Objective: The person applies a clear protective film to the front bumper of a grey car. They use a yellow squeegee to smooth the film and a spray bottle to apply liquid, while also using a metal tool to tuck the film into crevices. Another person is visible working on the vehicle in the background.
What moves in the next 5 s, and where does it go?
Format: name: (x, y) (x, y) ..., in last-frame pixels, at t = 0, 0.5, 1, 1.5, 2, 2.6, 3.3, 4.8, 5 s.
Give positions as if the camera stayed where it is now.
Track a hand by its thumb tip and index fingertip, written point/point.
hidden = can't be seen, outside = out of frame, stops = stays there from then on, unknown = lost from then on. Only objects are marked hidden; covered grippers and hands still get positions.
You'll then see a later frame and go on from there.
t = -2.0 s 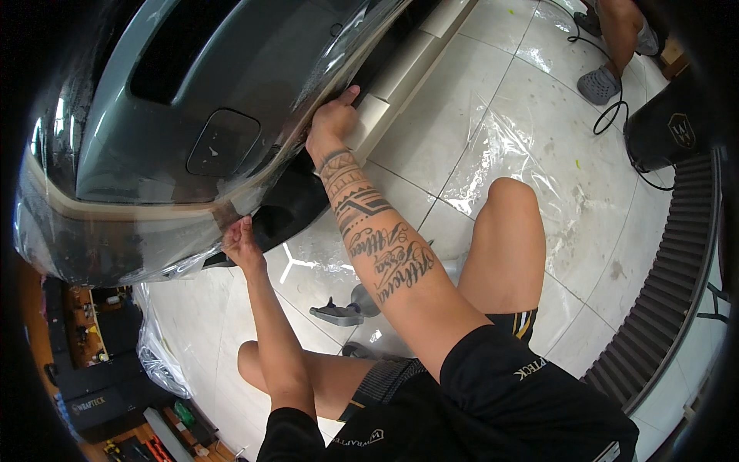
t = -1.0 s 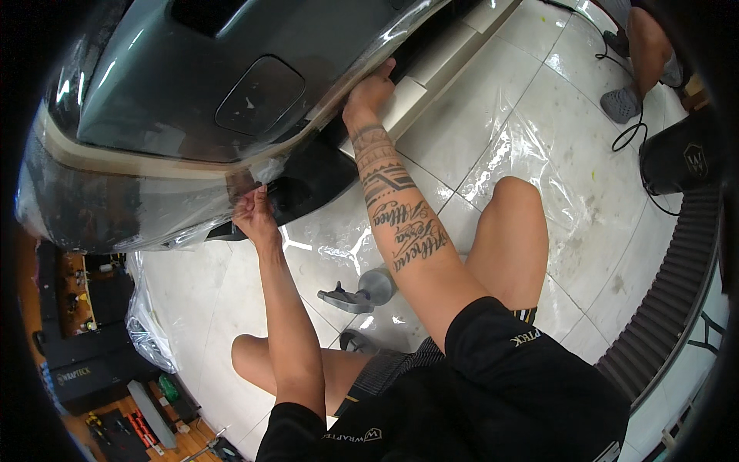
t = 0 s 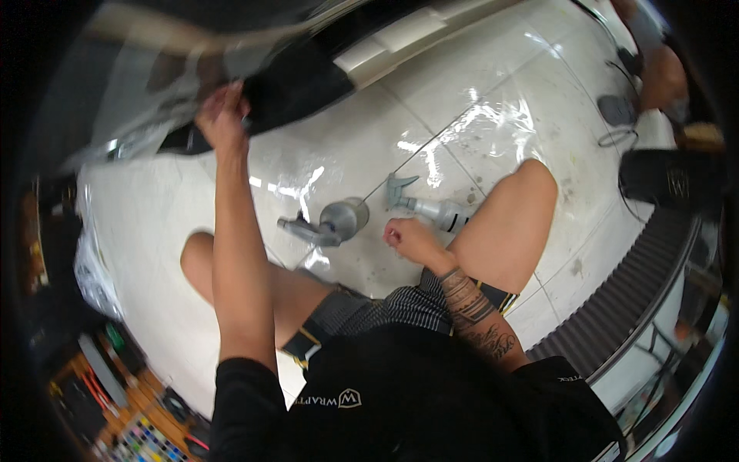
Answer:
clear protective film: (191, 64) (255, 64) (209, 81) (185, 68) (150, 34) (168, 76) (171, 56) (156, 44) (154, 39)
yellow squeegee: hidden hidden hidden hidden (290, 387) hidden (186, 97) (111, 182) (161, 99)
left hand: (240, 83)/(241, 84) (225, 125)/(230, 128) (221, 107)/(225, 108) (222, 100)/(226, 104) (213, 98)/(219, 104) (221, 93)/(225, 101) (216, 91)/(219, 86) (224, 75)/(224, 77) (223, 73)/(226, 74)
right hand: (393, 231)/(392, 229) (311, 354)/(295, 355) (318, 384)/(314, 381) (336, 361)/(330, 355) (295, 379)/(280, 379) unknown

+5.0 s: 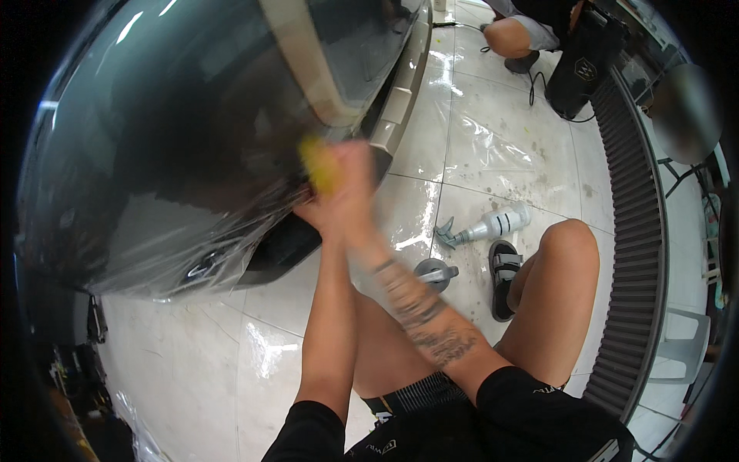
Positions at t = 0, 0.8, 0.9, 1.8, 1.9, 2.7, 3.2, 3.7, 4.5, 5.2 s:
clear protective film: (231, 150) (238, 133) (222, 141) (193, 59) stops
yellow squeegee: (320, 164) (382, 139) (373, 151) (403, 139) (412, 138) (425, 65) (427, 42) outside (606, 362) (636, 275)
left hand: (318, 170)/(319, 173) (333, 156)/(333, 159) (326, 160)/(328, 160) (361, 174)/(359, 152) (371, 178)/(370, 152) (381, 154)/(389, 115) (393, 144)/(386, 116) (411, 142)/(399, 130) (576, 395)/(571, 343) (592, 292)/(584, 242)
right hand: (302, 204)/(297, 196) (383, 130)/(380, 126) (374, 138)/(372, 133) (407, 130)/(402, 129) (414, 128)/(408, 130) (428, 56)/(422, 56) (430, 33)/(425, 30) outside (653, 105)/(628, 74) (656, 117)/(652, 120)

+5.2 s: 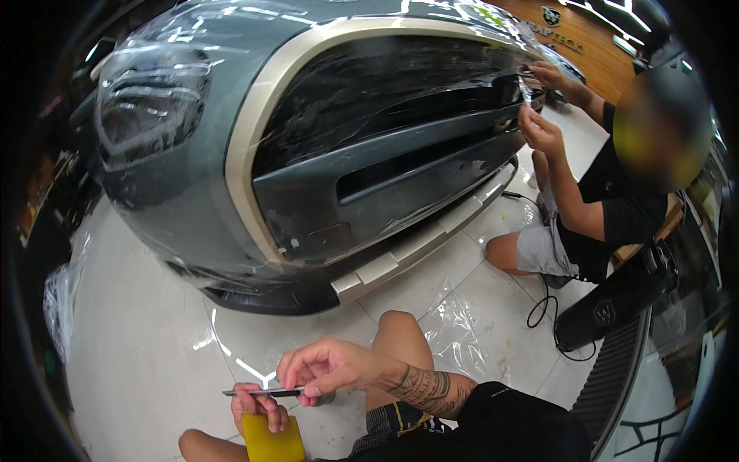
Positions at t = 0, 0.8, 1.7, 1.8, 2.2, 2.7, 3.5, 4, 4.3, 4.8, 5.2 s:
clear protective film: (242, 173) (242, 173) (242, 173) (242, 173) (242, 173) (300, 162) (285, 192) (282, 191) (280, 188) (279, 182) (283, 160)
slim metal knife: (275, 393) (323, 394) (425, 264) (418, 230) (436, 150) (439, 176) (273, 202) (264, 197) (275, 179) (311, 129) (345, 100)
left hand: (229, 394)/(248, 387) outside (315, 290)/(299, 259) (315, 280)/(296, 249) (367, 175)/(354, 153) (310, 180)/(316, 173) (301, 205)/(308, 196) (300, 203)/(306, 193) (300, 199)/(306, 188) (306, 190)/(311, 181) (318, 163)/(320, 156)
right hand: (308, 396)/(292, 388) (373, 381)/(351, 387) (433, 282)/(410, 273) (437, 256)/(418, 253) (447, 163)/(437, 167) (458, 185)/(446, 179) (263, 171)/(272, 176) (254, 173)/(265, 171) (265, 148)/(272, 151) (325, 105)/(331, 104) (361, 86)/(367, 81)

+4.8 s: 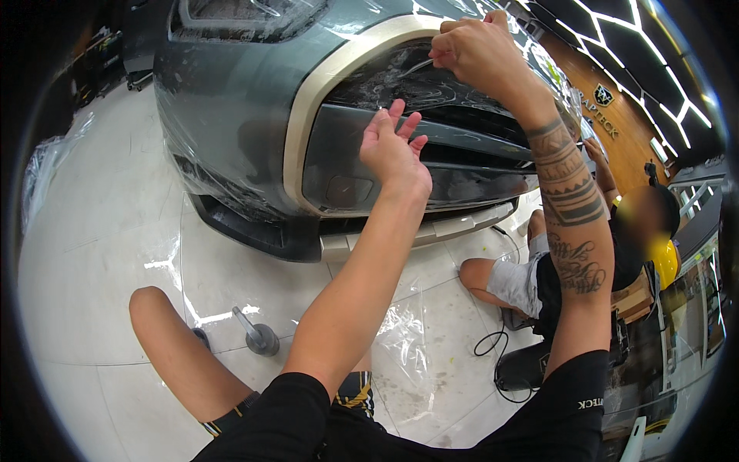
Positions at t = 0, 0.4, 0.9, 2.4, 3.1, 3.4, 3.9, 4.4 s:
clear protective film: (341, 104) (359, 86) (376, 76) (393, 74) (360, 53) stops
slim metal knife: (419, 66) (452, 61) (483, 56) (515, 63) (443, 141) (460, 183) (429, 299) (179, 183)
clear film offcut: hidden hidden hidden (469, 77) (439, 104) (435, 139) hidden hidden
left hand: (384, 110)/(386, 108) (404, 95)/(404, 92) (422, 86)/(426, 85) (454, 77)/(462, 77) (362, 101)/(370, 83) (363, 99)/(374, 78) (261, 247)/(264, 235) (167, 182)/(175, 186)
right hand: (440, 56)/(444, 57) (468, 58)/(473, 57) (501, 59)/(506, 60) (504, 76)/(495, 80) (462, 133)/(460, 132) (475, 173)/(476, 172) (435, 324)/(429, 321) (196, 202)/(197, 182)

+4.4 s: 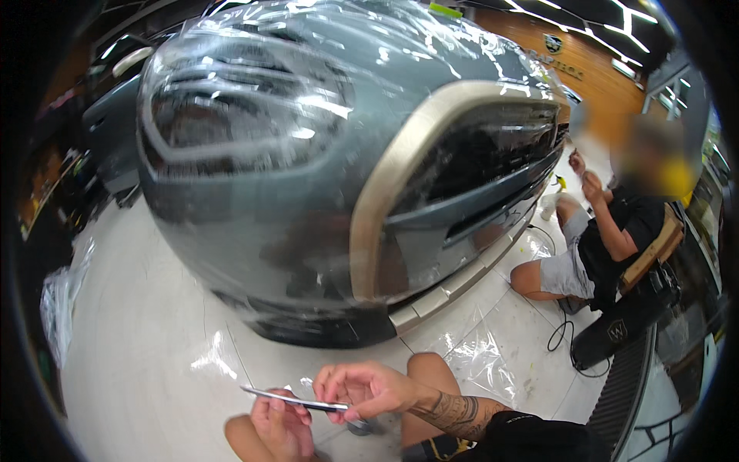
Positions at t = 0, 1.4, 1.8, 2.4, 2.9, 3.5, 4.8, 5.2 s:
clear protective film: (352, 162) (404, 50) (420, 57) (430, 48) (441, 52) (440, 62) (423, 46) (434, 45)
left hand: (276, 398)/(283, 394) outside outside outside outside outside outside outside
right hand: (345, 421)/(330, 403) (481, 96)/(495, 106) (509, 81)/(500, 85) (523, 71)/(514, 73) (526, 76)/(517, 76) (527, 89)/(519, 92) (523, 81)/(512, 83) (525, 83)/(515, 85)

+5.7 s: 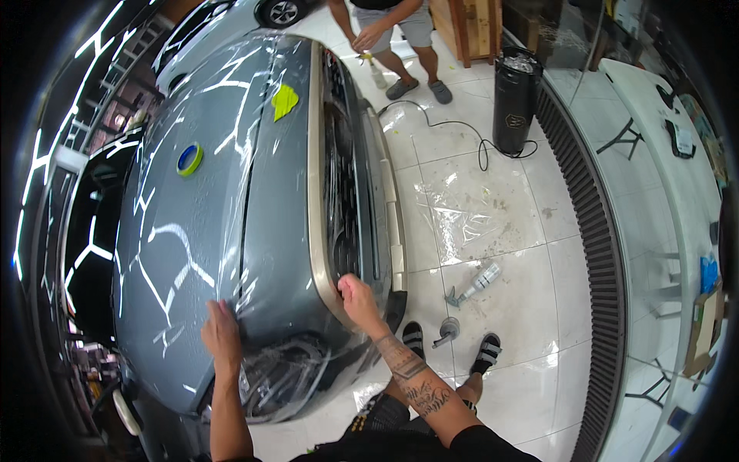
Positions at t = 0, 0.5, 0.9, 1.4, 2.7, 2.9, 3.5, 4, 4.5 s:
clear protective film: (279, 289) (288, 310) (287, 293) (274, 285) (253, 323) (252, 324) (253, 341) (246, 371) (242, 367)
grey spray bottle: (448, 330) (448, 330) (448, 330) (448, 330) (346, 324) (319, 328) (298, 353) (249, 363) (228, 374)
left hand: (224, 303)/(220, 310) (229, 303)/(225, 316) (220, 301)/(216, 312) (232, 284)/(225, 289) (226, 324)/(220, 330) (233, 336)/(224, 343) (238, 340)/(231, 350) (243, 341)/(233, 338) (232, 344)/(233, 339)
right hand: (345, 283)/(344, 285) (382, 283)/(387, 276) (503, 402)/(506, 403) (484, 356)/(489, 347) (331, 320)/(298, 282) (296, 326)/(264, 291) (228, 347)/(212, 324) (204, 349)/(206, 349) (211, 357)/(215, 357)

